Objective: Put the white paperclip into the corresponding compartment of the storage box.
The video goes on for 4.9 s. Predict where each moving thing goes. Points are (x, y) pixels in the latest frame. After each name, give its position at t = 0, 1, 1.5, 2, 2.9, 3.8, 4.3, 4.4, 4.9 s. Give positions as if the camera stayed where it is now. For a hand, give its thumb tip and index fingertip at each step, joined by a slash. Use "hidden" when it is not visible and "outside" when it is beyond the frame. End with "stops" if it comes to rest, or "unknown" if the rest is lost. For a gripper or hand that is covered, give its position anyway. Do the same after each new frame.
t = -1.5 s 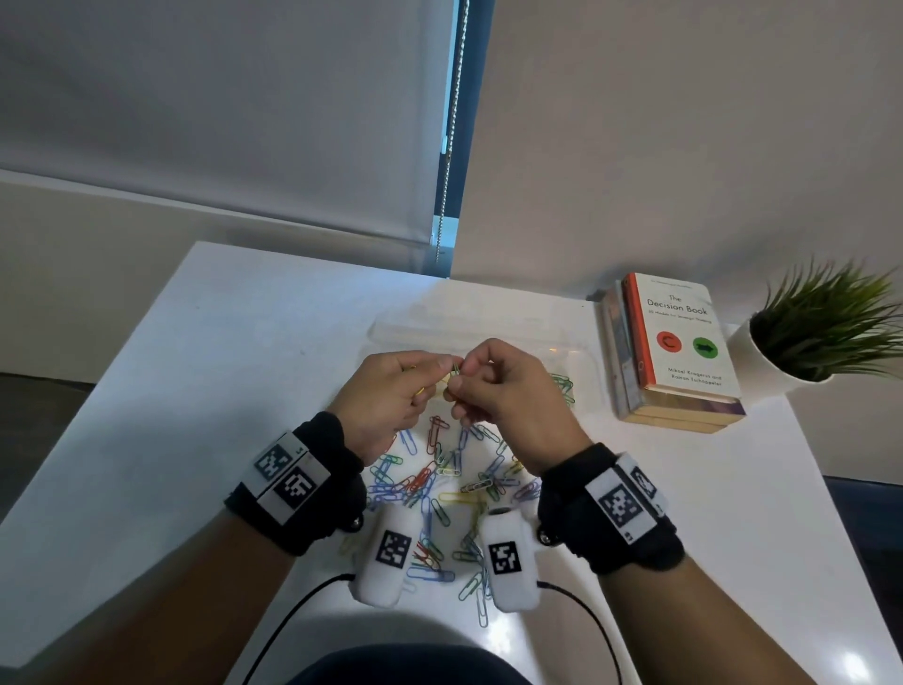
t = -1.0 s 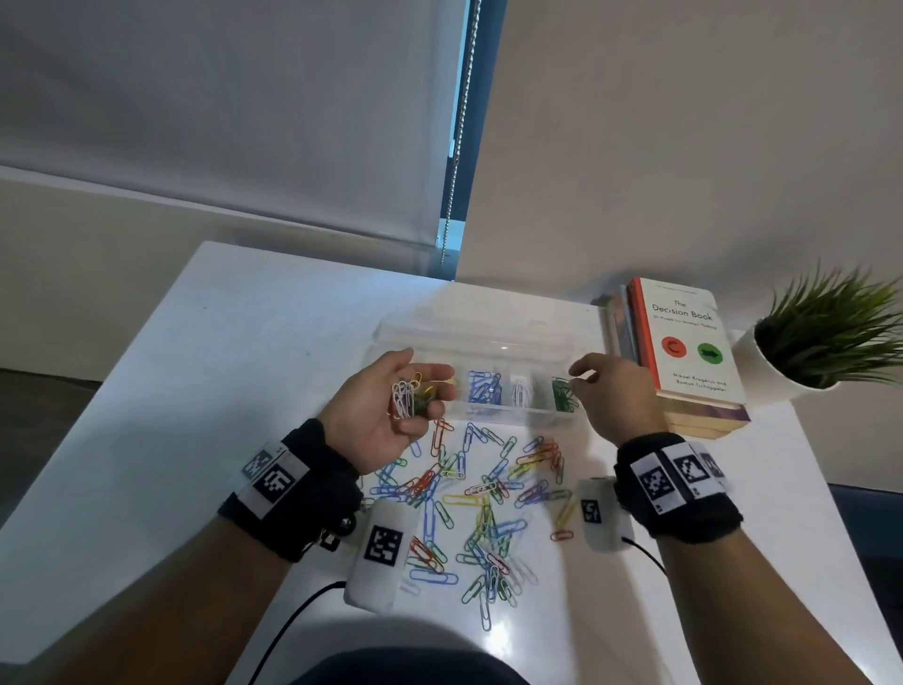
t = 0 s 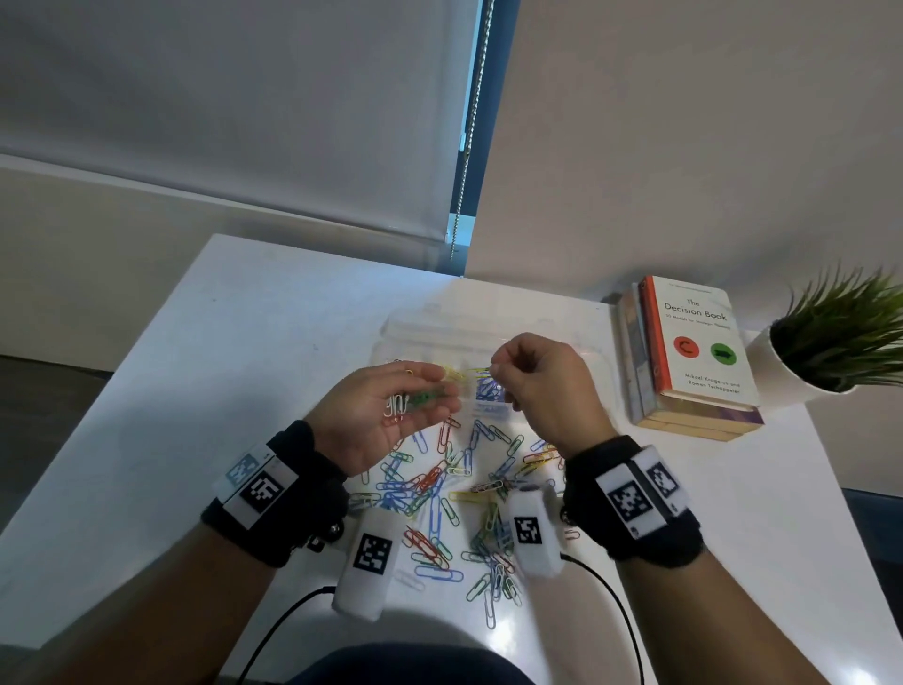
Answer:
bunch of mostly white paperclips: (401, 405) (410, 418) (391, 409) (408, 415) (423, 410) (435, 399) (431, 404) (428, 401) (434, 410)
left hand: (427, 379)/(446, 377) (427, 370)/(454, 403) (398, 373)/(433, 389) (426, 386)/(445, 394) (444, 386)/(472, 392) (427, 350)/(483, 368) (402, 340)/(481, 372) (398, 340)/(470, 372) (399, 343)/(484, 376)
right hand: (494, 367)/(497, 374) (454, 380)/(458, 386) (472, 352)/(465, 354) (425, 422)/(422, 396) (471, 388)/(466, 392) (473, 398)/(465, 388) (484, 388)/(483, 394) (525, 367)/(525, 375) (481, 388)/(470, 374)

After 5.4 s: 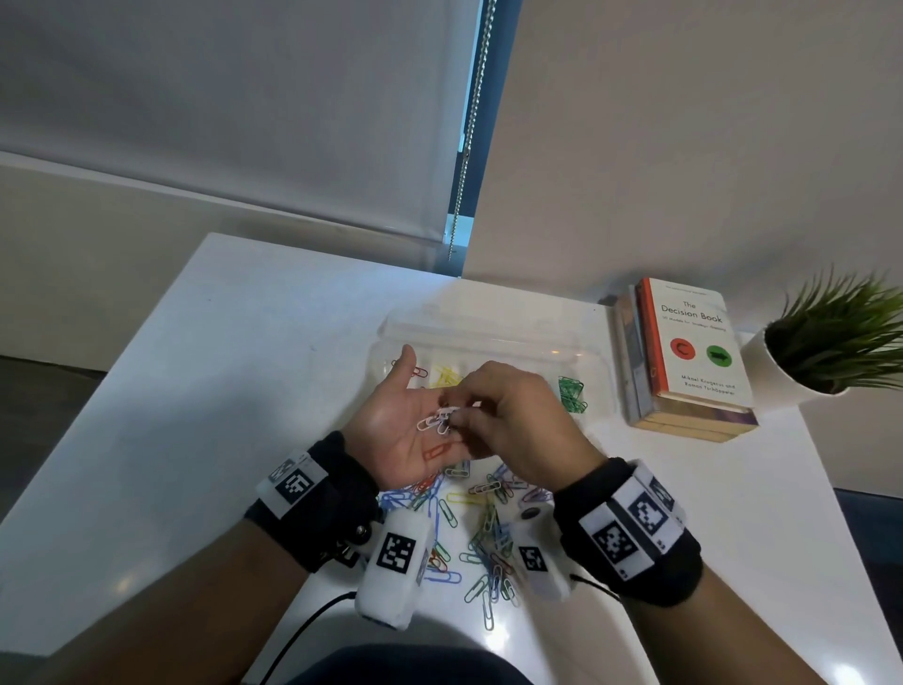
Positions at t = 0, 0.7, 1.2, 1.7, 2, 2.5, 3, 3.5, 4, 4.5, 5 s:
left hand: (423, 344)/(509, 404) (398, 343)/(476, 385) (397, 341)/(474, 379) (415, 344)/(497, 392) (414, 339)/(479, 402) (409, 342)/(496, 396) (406, 338)/(491, 388) (411, 337)/(498, 384) (442, 355)/(492, 394) (436, 370)/(475, 390) (442, 372)/(476, 399)
right hand: (453, 412)/(451, 410) (547, 361)/(541, 364) (542, 373)/(537, 369) (453, 412)/(433, 400) (458, 418)/(451, 422) (535, 373)/(528, 365) (531, 365)/(528, 359) (449, 419)/(438, 414) (495, 388)/(493, 392) (536, 368)/(533, 355) (458, 415)/(447, 416)

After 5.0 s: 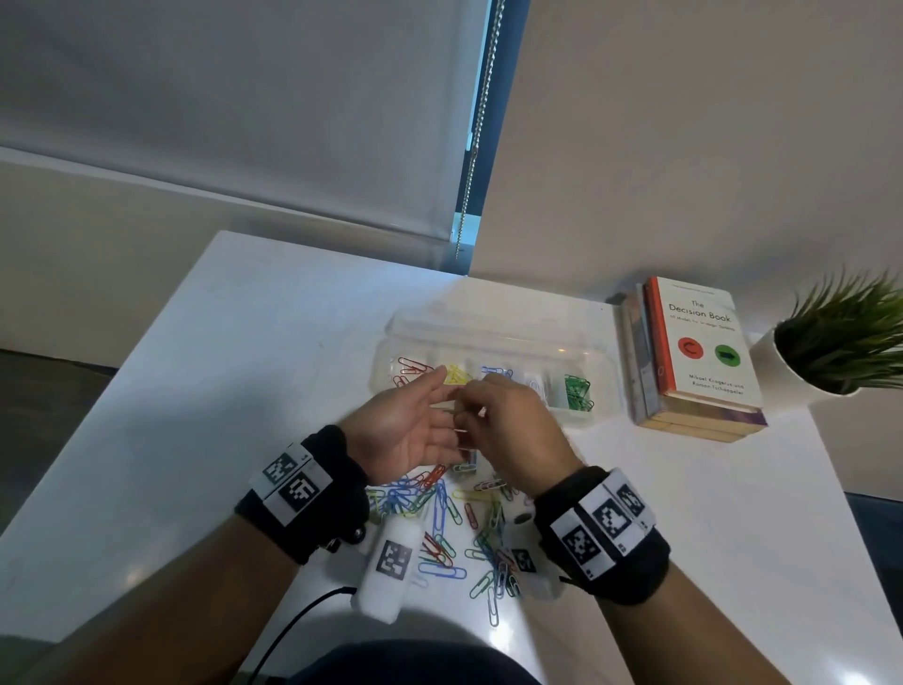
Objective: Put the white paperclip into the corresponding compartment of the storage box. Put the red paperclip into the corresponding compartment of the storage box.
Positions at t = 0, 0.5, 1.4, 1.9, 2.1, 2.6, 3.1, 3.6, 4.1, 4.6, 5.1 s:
bunch of mostly green paperclips: hidden hidden hidden (466, 475) (449, 464) (444, 429) (441, 437) (444, 427) (440, 414) (444, 422) (429, 415)
left hand: (449, 369)/(482, 396) (420, 390)/(429, 384) (424, 448)/(436, 445) (459, 405)/(516, 437) (455, 408)/(497, 431) (445, 377)/(499, 395) (444, 390)/(491, 401) (457, 378)/(502, 397) (449, 365)/(495, 380) (454, 366)/(498, 384) (437, 374)/(478, 379)
right hand: (464, 412)/(453, 413) (565, 381)/(569, 367) (495, 495)/(476, 494) (473, 444)/(464, 447) (461, 454)/(442, 441) (490, 416)/(485, 398) (482, 427)/(478, 432) (516, 404)/(514, 407) (555, 371)/(547, 366) (491, 396)/(487, 398) (444, 422)/(447, 400)

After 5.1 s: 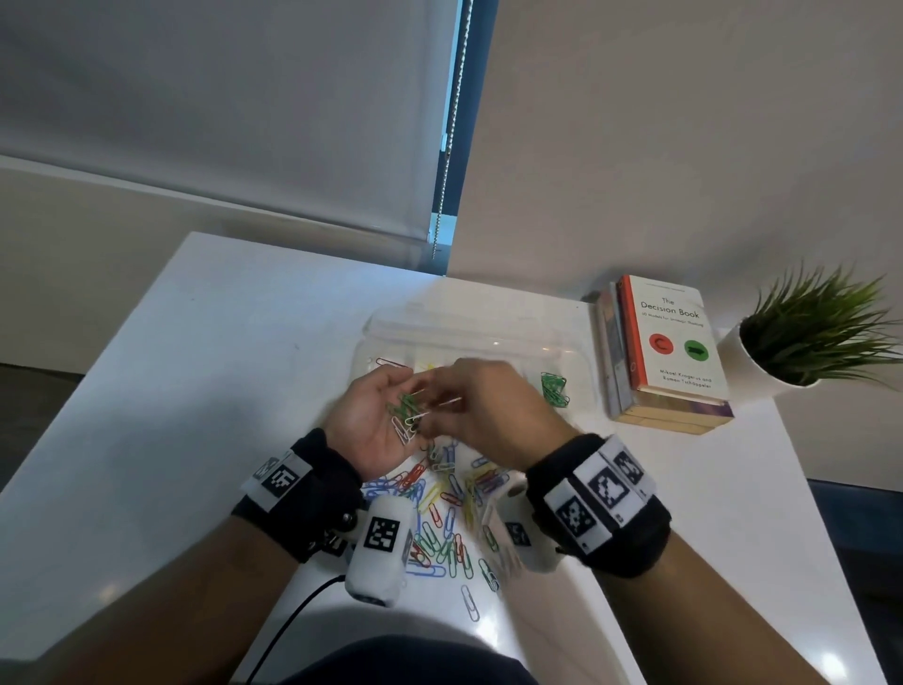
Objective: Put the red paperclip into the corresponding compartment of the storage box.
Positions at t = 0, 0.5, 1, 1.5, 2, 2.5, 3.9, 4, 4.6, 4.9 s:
bunch of mostly green paperclips: (406, 417) (415, 414) (417, 404) (408, 396) (422, 395) hidden hidden hidden hidden hidden
white paperclip: hidden (415, 419) (428, 402) (521, 353) hidden hidden hidden hidden hidden hidden
left hand: (414, 376)/(455, 379) (422, 391)/(454, 375) (423, 387)/(454, 369) (416, 368)/(447, 358) (418, 358)/(461, 357) (417, 355)/(468, 382) (395, 403)/(411, 395) (400, 413)/(406, 403) (408, 404)/(423, 402) (414, 379)/(453, 407)
right hand: (421, 423)/(424, 401) (431, 433)/(424, 422) (445, 403)/(441, 404) (527, 358)/(526, 367) (477, 381)/(478, 377) (434, 414)/(413, 400) (426, 524)/(384, 455) (417, 494)/(381, 459) (438, 475)/(428, 471) (432, 432)/(428, 428)

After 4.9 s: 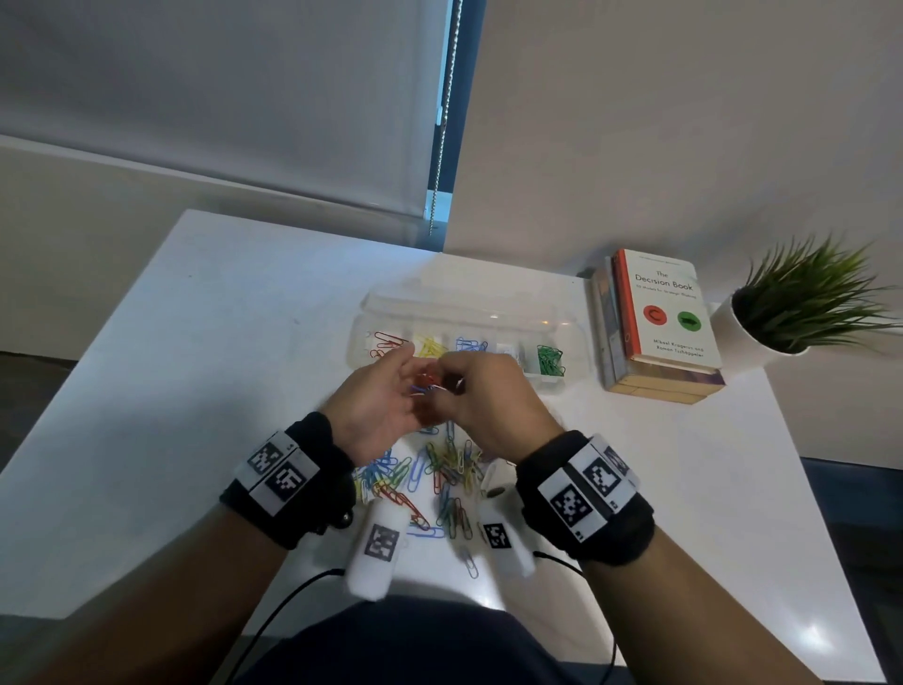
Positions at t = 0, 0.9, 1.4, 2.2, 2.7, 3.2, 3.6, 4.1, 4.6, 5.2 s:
bunch of blue paperclips: hidden (424, 404) (418, 402) (350, 392) (381, 391) (413, 389) (415, 382) (417, 374) hidden hidden
red paperclip: hidden hidden (435, 391) (379, 330) hidden hidden hidden hidden hidden hidden
left hand: (411, 346)/(450, 373) (407, 307)/(476, 378) (406, 302)/(474, 361) (319, 311)/(387, 348) (365, 312)/(437, 345) (442, 358)/(467, 367) (451, 368)/(456, 369) (405, 303)/(455, 343) (404, 302)/(451, 340) (396, 351)/(408, 359)
right hand: (430, 395)/(426, 392) (439, 355)/(445, 360) (433, 364)/(427, 359) (387, 316)/(380, 320) (388, 404)/(387, 394) (451, 372)/(451, 376) (492, 354)/(492, 353) (482, 334)/(477, 336) (438, 362)/(433, 361) (473, 392)/(481, 374)

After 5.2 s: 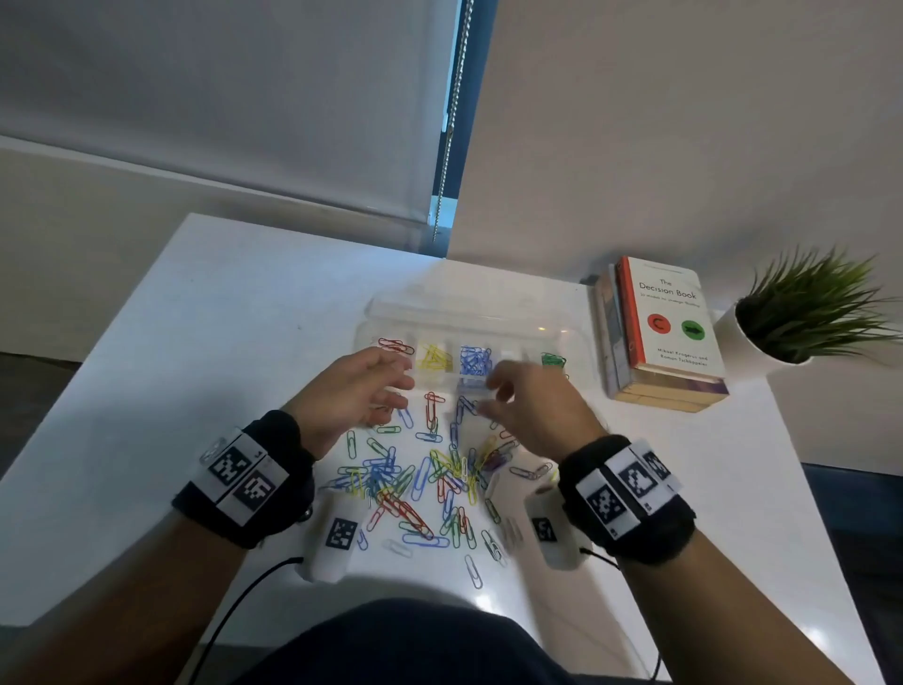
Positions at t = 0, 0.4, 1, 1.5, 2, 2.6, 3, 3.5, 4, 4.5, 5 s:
bunch of yellow and blue paperclips: hidden hidden hidden (410, 399) (417, 402) (420, 408) (383, 389) (384, 380) (401, 374) (418, 367) (430, 371)
yellow paperclip: hidden hidden hidden hidden hidden (457, 378) (494, 347) hidden hidden hidden hidden
left hand: (401, 360)/(413, 367) (402, 383)/(416, 386) (403, 388)/(415, 394) (421, 361)/(456, 369) (414, 352)/(467, 361) (438, 370)/(475, 374) (396, 354)/(422, 351) (354, 324)/(416, 338) (375, 323)/(437, 347) (401, 330)/(454, 347) (417, 338)/(456, 341)
right hand: (478, 401)/(486, 383) (455, 489)/(450, 441) (480, 440)/(458, 437) (424, 401)/(397, 388) (420, 428)/(417, 397) (485, 379)/(484, 377) (515, 348)/(514, 347) (429, 339)/(426, 332) (414, 398)/(385, 391) (428, 399)/(406, 384) (452, 366)/(443, 362)

